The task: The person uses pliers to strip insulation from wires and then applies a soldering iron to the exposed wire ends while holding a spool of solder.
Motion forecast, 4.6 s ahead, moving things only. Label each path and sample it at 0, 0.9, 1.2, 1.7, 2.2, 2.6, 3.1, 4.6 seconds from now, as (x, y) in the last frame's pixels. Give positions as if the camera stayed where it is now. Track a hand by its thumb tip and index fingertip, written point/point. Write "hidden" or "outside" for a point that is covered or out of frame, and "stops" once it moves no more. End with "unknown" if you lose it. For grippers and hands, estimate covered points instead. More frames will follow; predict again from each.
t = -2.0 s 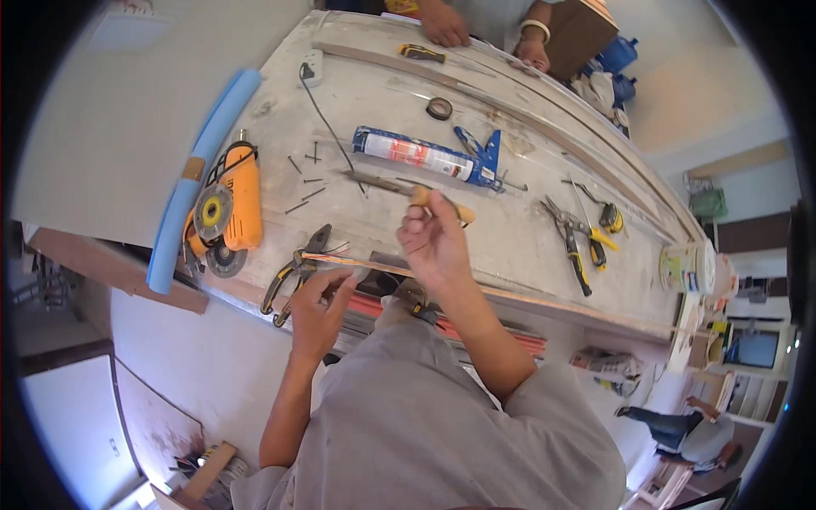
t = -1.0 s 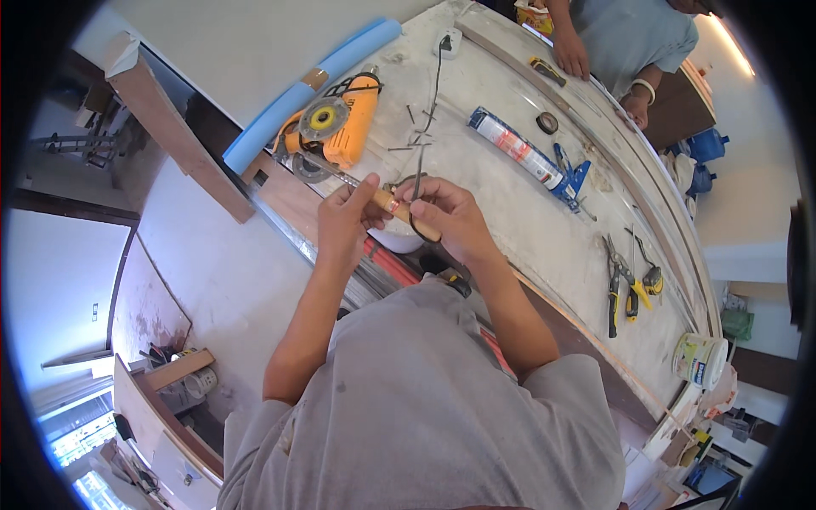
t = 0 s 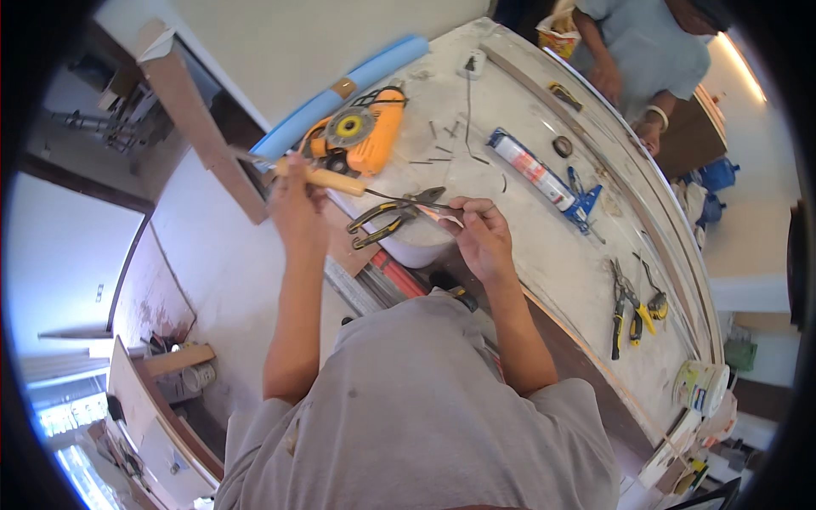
soldering iron with wooden handle: (296, 171) (247, 197) (246, 218) (367, 156) (476, 150) (574, 161) (493, 143) (513, 184)
left hand: (288, 152)/(305, 161) (238, 183)/(258, 187) (235, 204)/(250, 205) (356, 137)/(366, 138) (486, 155)/(494, 156) (498, 225)/(498, 219) (370, 241)/(368, 236) (405, 255)/(387, 224)
right hand: (469, 211)/(462, 204) (471, 179)/(459, 175) (477, 163)/(466, 163) (393, 231)/(392, 219) (520, 172)/(508, 153) (596, 162)/(585, 157) (515, 133)/(496, 131) (530, 179)/(513, 175)

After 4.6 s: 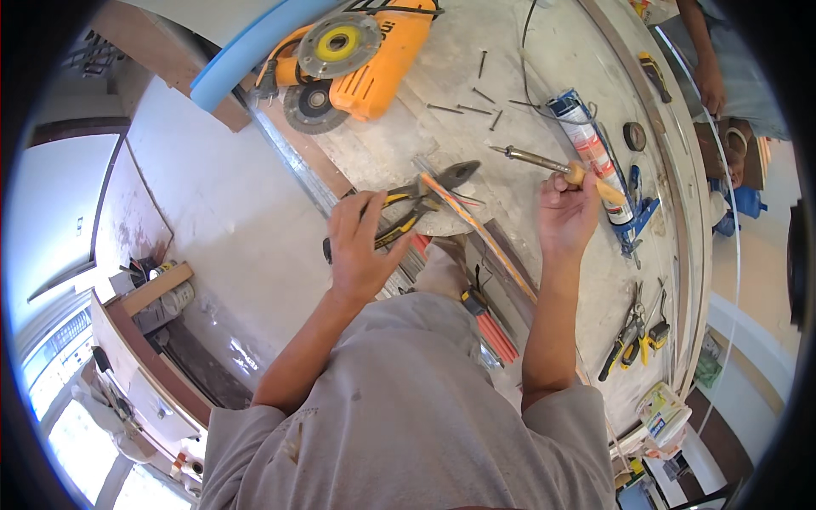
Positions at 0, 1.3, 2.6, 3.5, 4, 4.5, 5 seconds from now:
soldering iron with wooden handle: (570, 172) (521, 122) (518, 116) (521, 115) (522, 116) (520, 117) (523, 110)
black and yellow combination pliers: (418, 195) (418, 195) (418, 195) (418, 195) (401, 186) (406, 179) (412, 181)
left hand: (405, 231)/(385, 190) (468, 212)/(480, 182) (460, 226)/(472, 204) (418, 209)/(415, 171) (401, 209)/(390, 170) (431, 208)/(421, 175) (439, 207)/(438, 172)
right hand: (594, 175)/(574, 160) (538, 107)/(523, 110) (530, 101)/(516, 104) (538, 101)/(523, 102) stops

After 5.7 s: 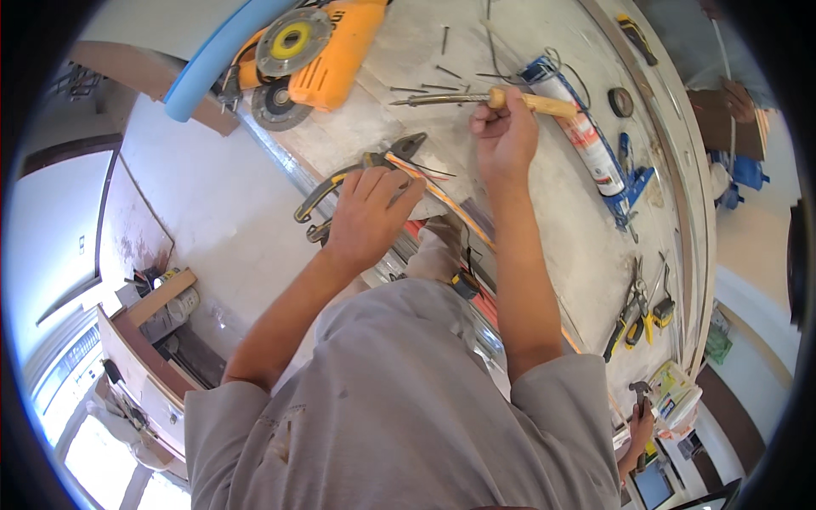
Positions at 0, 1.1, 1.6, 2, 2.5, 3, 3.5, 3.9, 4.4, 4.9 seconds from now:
soldering iron with wooden handle: (493, 98) (482, 73) (477, 75) (477, 76) (481, 62) (417, 19) (401, 31) (467, 23) (477, 39) (482, 45)
cutting disc with yellow center: (292, 41) (292, 41) (292, 41) (292, 41) (292, 41) (292, 41) (292, 41) (292, 41) (272, 27) (295, 18)
left hand: (408, 200)/(419, 180) (421, 196)/(429, 168) (418, 195)/(428, 168) (416, 197)/(426, 170) (414, 198)/(427, 170) (412, 201)/(424, 172) (412, 199)/(425, 171) (356, 108)/(309, 66) (353, 77)/(307, 33) (288, 43)/(275, 26)
right hand: (516, 86)/(500, 89) (492, 50)/(480, 59) (485, 50)/(476, 59) (483, 53)/(474, 62) (491, 41)/(472, 51) outside/(409, 20) (391, 15)/(397, 37) (467, 1)/(458, 20) (479, 15)/(471, 32) (486, 21)/(475, 35)

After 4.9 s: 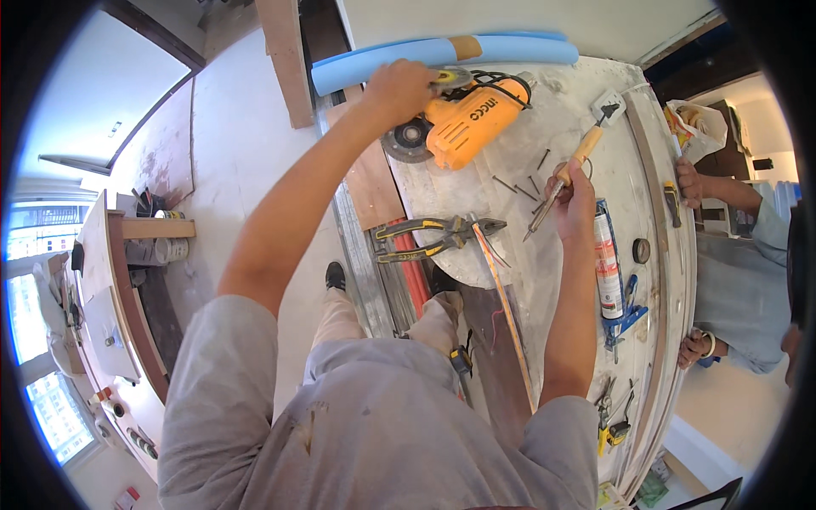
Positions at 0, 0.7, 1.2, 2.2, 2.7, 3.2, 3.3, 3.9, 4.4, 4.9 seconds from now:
soldering iron with wooden handle: (565, 175) (570, 180) (591, 192) (598, 161) (605, 180) (601, 201) (601, 199) (613, 230) (611, 249) (605, 279)
orange LED strip with wires: (505, 303) (505, 303) (505, 303) (525, 406) (543, 420) (535, 312) (537, 311) (550, 342) (553, 340) (556, 344)
cutting disc with yellow center: (449, 78) (405, 143) (406, 136) stops
small white solder spool: hidden hidden hidden hidden hidden hidden hidden (496, 271) (512, 275) hidden
left hand: (433, 95)/(429, 73) (393, 139)/(376, 134) (440, 246)/(433, 200) (491, 312)/(507, 322) (508, 348)/(518, 347) (535, 362)/(544, 358) (533, 360)/(548, 356) (489, 295)/(508, 271) (506, 291)/(528, 271) (524, 270)/(533, 267)
right hand: (576, 158)/(563, 164) (581, 163)/(566, 172) (604, 175)/(589, 181) (591, 158)/(577, 170) (604, 189)/(586, 181) (622, 188)/(604, 195) (620, 185)/(599, 188) (628, 215)/(607, 221) (630, 234)/(608, 240) (625, 269)/(606, 265)

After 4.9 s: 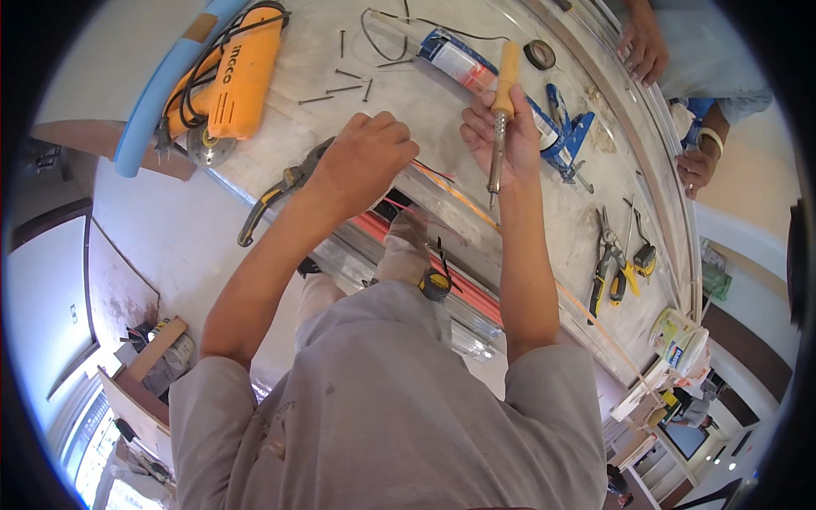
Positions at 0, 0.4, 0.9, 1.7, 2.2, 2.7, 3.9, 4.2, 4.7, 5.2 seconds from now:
soldering iron with wooden handle: (502, 110) (492, 110) (489, 111) (492, 109) (494, 109) (498, 111) (441, 45) (400, 40) (353, 59) (344, 64)
black and yellow combination pliers: (291, 182) (291, 182) (291, 182) (296, 181) (346, 210) (368, 172) (358, 171) stops
left hand: (400, 162)/(407, 152) (417, 164)/(422, 129) (415, 154)/(408, 141) (313, 184)/(295, 156) (359, 213)/(350, 187) (382, 181)/(378, 149) (425, 169)/(433, 193) (427, 163)/(432, 191) (427, 158)/(429, 185) (415, 158)/(422, 187)
right hand: (520, 84)/(491, 94) (509, 87)/(481, 91) (513, 87)/(479, 95) (512, 88)/(480, 97) (515, 87)/(483, 94) (519, 89)/(486, 96) (447, 21)/(432, 37) (393, 24)/(391, 39) (335, 46)/(342, 57) (328, 49)/(337, 63)

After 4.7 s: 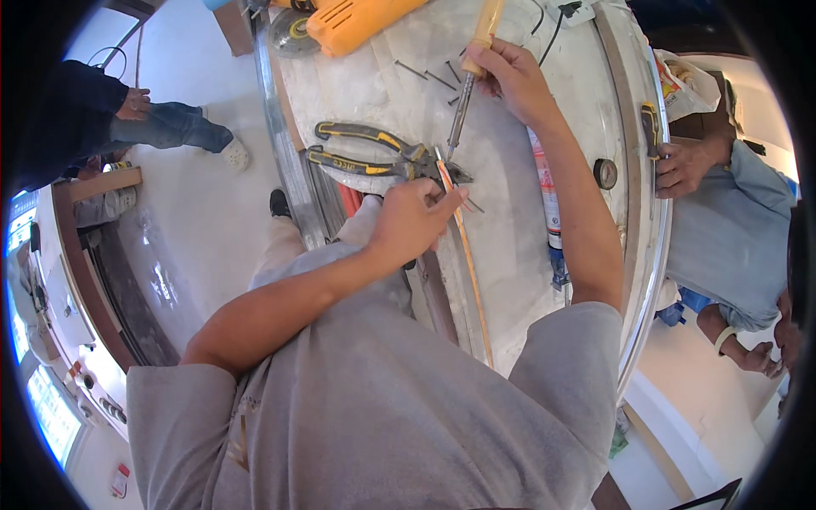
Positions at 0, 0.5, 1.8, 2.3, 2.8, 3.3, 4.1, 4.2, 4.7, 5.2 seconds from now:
soldering iron with wooden handle: (473, 66) (462, 65) (453, 69) (451, 70) (448, 70) stops
left hand: (463, 190)/(446, 212) (455, 183)/(440, 210) (451, 180)/(437, 198) (450, 182)/(437, 199) (451, 181)/(438, 197) (452, 182)/(437, 198) (454, 180)/(429, 196) stops
right hand: (470, 46)/(465, 58) (462, 43)/(457, 58) (448, 53)/(448, 68) (444, 52)/(445, 67) (440, 55)/(443, 69) (436, 57)/(439, 69) (432, 60)/(438, 72) stops

